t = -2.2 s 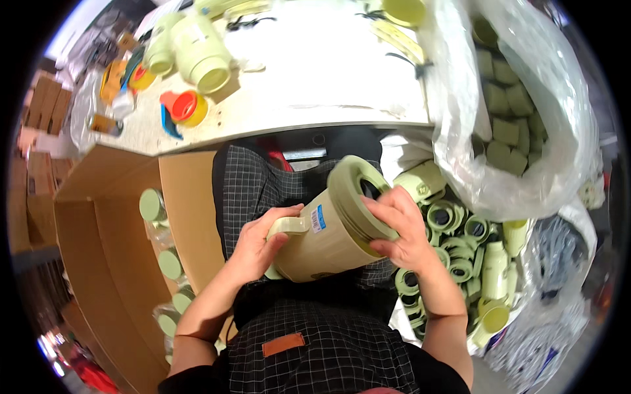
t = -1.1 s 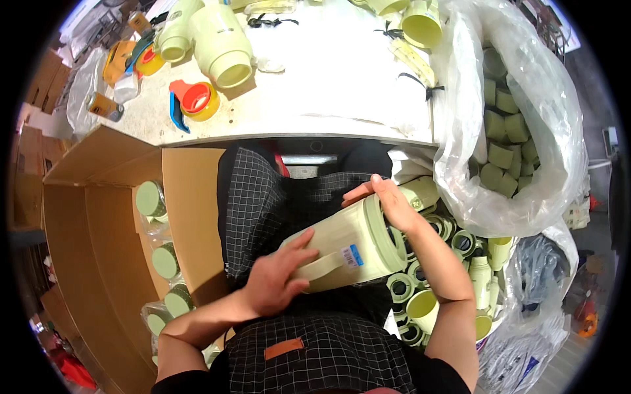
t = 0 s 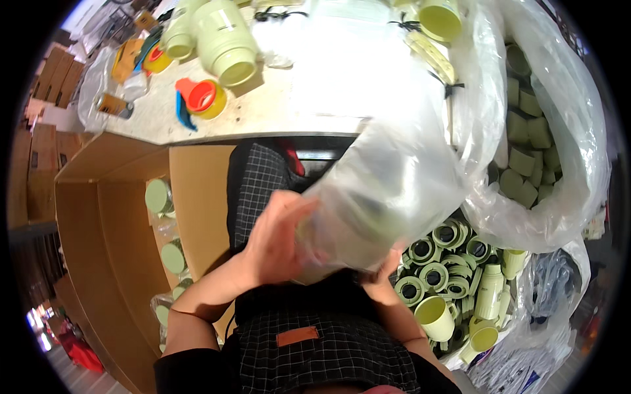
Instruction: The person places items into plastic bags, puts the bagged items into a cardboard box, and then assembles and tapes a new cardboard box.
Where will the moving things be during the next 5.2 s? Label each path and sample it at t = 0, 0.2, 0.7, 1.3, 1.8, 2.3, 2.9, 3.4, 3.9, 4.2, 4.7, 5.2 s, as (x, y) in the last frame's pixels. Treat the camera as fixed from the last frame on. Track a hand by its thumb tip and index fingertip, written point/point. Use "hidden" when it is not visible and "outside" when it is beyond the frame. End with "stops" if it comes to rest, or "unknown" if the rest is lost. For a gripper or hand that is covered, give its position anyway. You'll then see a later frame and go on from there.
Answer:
pale green thermos jug: (345, 227) (314, 215) (287, 217) (157, 238) (181, 311) hidden hidden hidden hidden hidden hidden hidden
green ring-shaped thermos base: (380, 202) (329, 166) (273, 162) hidden hidden hidden hidden hidden hidden hidden hidden hidden
clear plastic bag: (385, 192) (334, 171) (279, 157) (141, 220) hidden hidden hidden hidden hidden hidden hidden hidden
pale green thermos jug: (436, 317) (436, 317) (436, 317) (436, 317) (436, 317) (433, 317) (386, 239) (339, 200) (342, 162) (334, 146) (356, 222) (391, 228)
green cup-shaped cap: hidden hidden hidden hidden hidden hidden hidden (425, 147) (405, 130) (414, 134) (384, 228) (310, 264)
left hand: (330, 250)/(327, 204) (301, 213)/(285, 171) (262, 224)/(228, 196) (190, 278)/(176, 268) (178, 298)/(179, 294) (349, 237)/(372, 230) (286, 244)/(286, 203) (249, 186)/(261, 176) (260, 164)/(273, 158) (247, 156)/(260, 147) (231, 181)/(243, 176) (316, 235)/(308, 181)
right hand: (388, 235)/(394, 214) (361, 189)/(353, 175) (324, 202)/(312, 195) (227, 330)/(177, 289) (341, 270)/(341, 253) (444, 314)/(452, 308) (514, 162)/(535, 159) (468, 187)/(481, 166) (404, 157)/(424, 123) (415, 141)/(430, 123) (381, 242)/(400, 193) (406, 263)/(417, 259)

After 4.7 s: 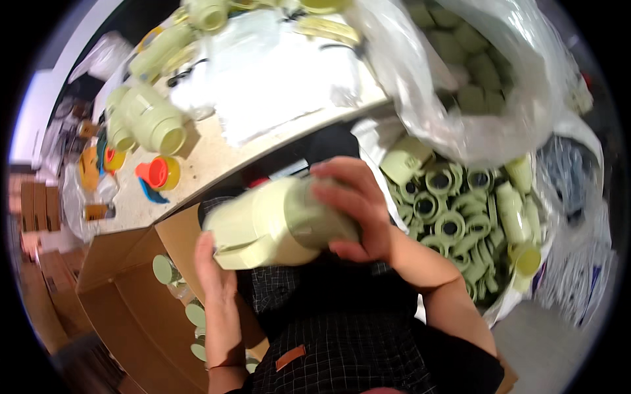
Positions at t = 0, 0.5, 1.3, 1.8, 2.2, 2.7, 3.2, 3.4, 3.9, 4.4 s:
pale green thermos jug: (266, 225) (300, 218) (311, 231) (318, 243) (330, 244) (345, 237) (344, 246) (339, 254) (323, 236) (318, 241)
green cup-shaped cap: (323, 213) (294, 273) (278, 288) hidden hidden hidden hidden hidden hidden hidden
green ring-shaped thermos base: hidden hidden (381, 194) (371, 206) (376, 205) (386, 199) (385, 213) (381, 226) (354, 209) (345, 212)
left hand: (204, 234)/(213, 226) (285, 246)/(257, 204) (266, 253)/(269, 233) (279, 260)/(281, 234) (291, 267)/(285, 240) (311, 281)/(297, 260) (309, 282)/(300, 261) (295, 273)/(297, 255) (265, 136)/(261, 128) (257, 42)/(256, 45)
right hand: (329, 227)/(319, 175) (411, 226)/(420, 217) (370, 217)/(377, 193) (362, 270)/(348, 219) (357, 269)/(345, 218) (412, 132)/(359, 119) (402, 87)/(371, 118) (347, 166)/(325, 196) (315, 165)/(304, 166) (299, 166)/(289, 166)

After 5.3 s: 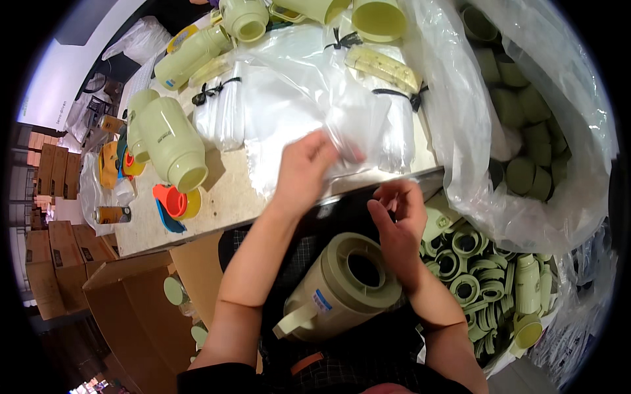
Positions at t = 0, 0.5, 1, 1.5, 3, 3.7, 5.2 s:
green ring-shaped thermos base: (362, 270) (362, 270) (362, 270) (371, 255) hidden hidden hidden
clear plastic bag: (320, 108) (313, 173) (327, 183) (366, 235) hidden hidden hidden
pale green thermos jug: (440, 215) (440, 215) (440, 215) (440, 215) (440, 215) (454, 255) (293, 307)
left hand: (339, 144)/(352, 144) (351, 222)/(348, 224) (338, 224)/(330, 228) (317, 296)/(299, 269) (246, 311)/(223, 295) (323, 296)/(330, 292) (274, 323)/(263, 307)
right hand: (365, 202)/(372, 197) (379, 218)/(378, 217) (382, 215)/(384, 208) (399, 274)/(396, 263) (444, 259)/(451, 255) (479, 275)/(475, 266) (391, 297)/(393, 280)

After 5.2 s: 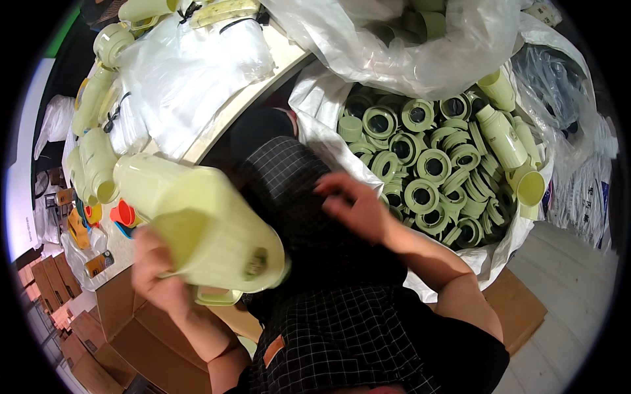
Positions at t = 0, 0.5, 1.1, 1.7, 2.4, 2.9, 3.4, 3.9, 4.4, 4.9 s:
pale green thermos jug: (219, 236) (273, 210) (261, 247) (274, 235) (251, 223) (244, 236) (166, 316) (184, 304) hidden hidden
green ring-shaped thermos base: hidden (392, 147) (267, 214) (243, 225) (280, 174) (247, 189) (109, 317) hidden hidden hidden
clear plastic bag: hidden hidden hidden hidden (202, 90) (239, 138) (160, 314) (189, 301) hidden hidden
pale green thermos jug: (148, 182) (148, 182) (148, 182) (148, 182) (148, 182) (148, 182) (148, 182) (148, 182) (241, 232) (263, 240)
left hand: (188, 250)/(176, 239) (242, 254)/(232, 226) (248, 264)/(240, 243) (279, 270)/(259, 248) (231, 120)/(236, 123) (234, 230)/(205, 208) (219, 321)/(205, 325) (205, 301)/(206, 298) (177, 247)/(173, 225) (213, 255)/(215, 241)
right hand: (330, 195)/(327, 179) (399, 139)/(401, 136) (298, 254)/(275, 207) (242, 196)/(214, 163) (256, 62)/(263, 46) (316, 211)/(311, 190) (228, 324)/(203, 298) (217, 234)/(215, 216) (226, 156)/(221, 168) (419, 23)/(440, 14)

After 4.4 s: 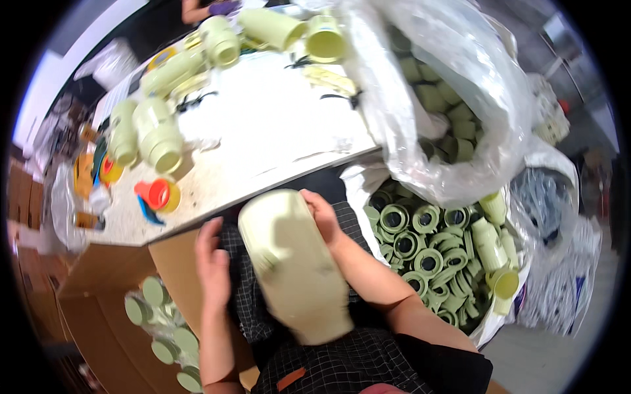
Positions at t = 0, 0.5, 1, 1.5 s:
pale green thermos jug: (294, 264) (288, 283) (280, 218) (217, 234)
green cup-shaped cap: hidden hidden (283, 137) (229, 146)
left hand: (218, 255)/(215, 234) (239, 279)/(242, 268) (233, 243)/(245, 234) (185, 283)/(190, 266)
right hand: (297, 199)/(288, 207) (449, 145)/(466, 140) (356, 169)/(378, 144) (236, 161)/(244, 123)

